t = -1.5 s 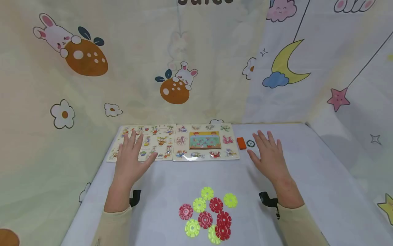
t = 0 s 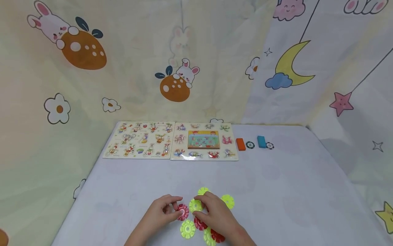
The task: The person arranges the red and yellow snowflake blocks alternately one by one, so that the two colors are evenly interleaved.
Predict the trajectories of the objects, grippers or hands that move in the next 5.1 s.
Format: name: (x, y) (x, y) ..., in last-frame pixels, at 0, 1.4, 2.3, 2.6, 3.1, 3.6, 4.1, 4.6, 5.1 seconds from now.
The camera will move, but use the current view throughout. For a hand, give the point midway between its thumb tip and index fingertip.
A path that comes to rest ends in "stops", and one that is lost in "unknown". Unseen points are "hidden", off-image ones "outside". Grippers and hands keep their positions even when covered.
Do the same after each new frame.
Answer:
red snowflake block: (182, 213) (181, 213) (162, 187) (151, 171) stops
yellow snowflake block: (195, 206) (195, 206) (195, 206) (195, 206) (195, 206) (194, 207) (191, 188) (175, 165) (163, 171)
left hand: (183, 208) (185, 217) (164, 186) (152, 171) stops
right hand: (194, 208) (193, 210) (193, 212) (193, 211) (195, 210) (194, 208) (189, 188) (174, 166) (164, 171)

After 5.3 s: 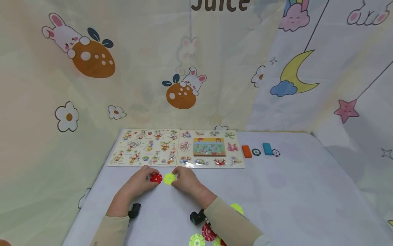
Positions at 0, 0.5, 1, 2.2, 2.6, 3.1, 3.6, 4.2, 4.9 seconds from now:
red snowflake block: (219, 215) (219, 215) (219, 215) (219, 216) (219, 203) (198, 181) (182, 175) (179, 177) (180, 178)
left hand: (159, 180) (167, 179) (170, 180) stops
right hand: (172, 180) (172, 180) (182, 183) (220, 220) (217, 199) (199, 181) (183, 175) (181, 178) (183, 179)

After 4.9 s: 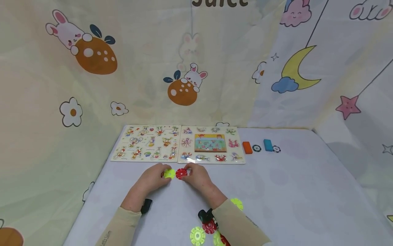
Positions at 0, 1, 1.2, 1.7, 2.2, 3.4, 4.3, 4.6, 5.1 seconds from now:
yellow snowflake block: (212, 197) (212, 197) (212, 197) (212, 195) (212, 196) (192, 174) stops
left hand: (172, 176) (183, 176) (182, 176) (183, 175) (183, 175) (183, 175) (195, 174) stops
right hand: (184, 175) (193, 178) (202, 186) (212, 197) (211, 198) (192, 174) (198, 176) (197, 177) (211, 192)

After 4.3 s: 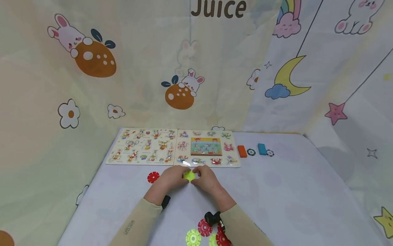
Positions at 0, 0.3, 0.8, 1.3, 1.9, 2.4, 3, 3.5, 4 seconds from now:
red snowflake block: (205, 228) (205, 228) (205, 228) (205, 228) (205, 227) (206, 227) (203, 195) (201, 173) (201, 175)
right hand: (194, 178) (193, 179) (208, 194) (205, 221) (205, 231) (202, 229) (201, 196) (201, 173) (202, 175)

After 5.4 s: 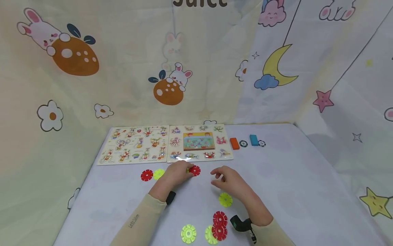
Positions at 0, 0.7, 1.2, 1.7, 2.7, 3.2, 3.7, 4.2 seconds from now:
yellow snowflake block: (225, 200) (225, 199) (225, 198) (219, 179) (207, 169) stops
left hand: (195, 172) (194, 172) (194, 173) (194, 173) (195, 173) (198, 171) (210, 173) (209, 172)
right hand: (212, 180) (224, 198) (224, 202) (219, 180) (209, 169) (211, 172) (212, 172) (216, 183)

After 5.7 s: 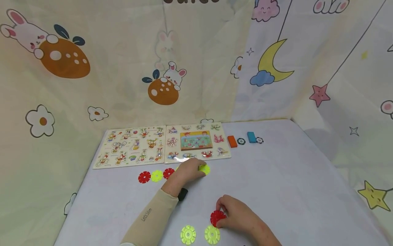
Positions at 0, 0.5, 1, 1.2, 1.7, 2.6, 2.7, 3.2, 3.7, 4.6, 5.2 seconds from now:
red snowflake block: (219, 219) (222, 206) (220, 174) (219, 168) (215, 168) stops
yellow snowflake block: (188, 234) (188, 234) (188, 234) (188, 234) (188, 234) (188, 234) (188, 234) (188, 234) (188, 234) (201, 208) (226, 171)
left hand: (207, 171) (207, 171) (207, 171) (207, 171) (207, 171) (215, 169) stops
right hand: (217, 220) (222, 203) (221, 174) (220, 167) (220, 170) (217, 176) (215, 184) (192, 236) (189, 238) (199, 211) (227, 172)

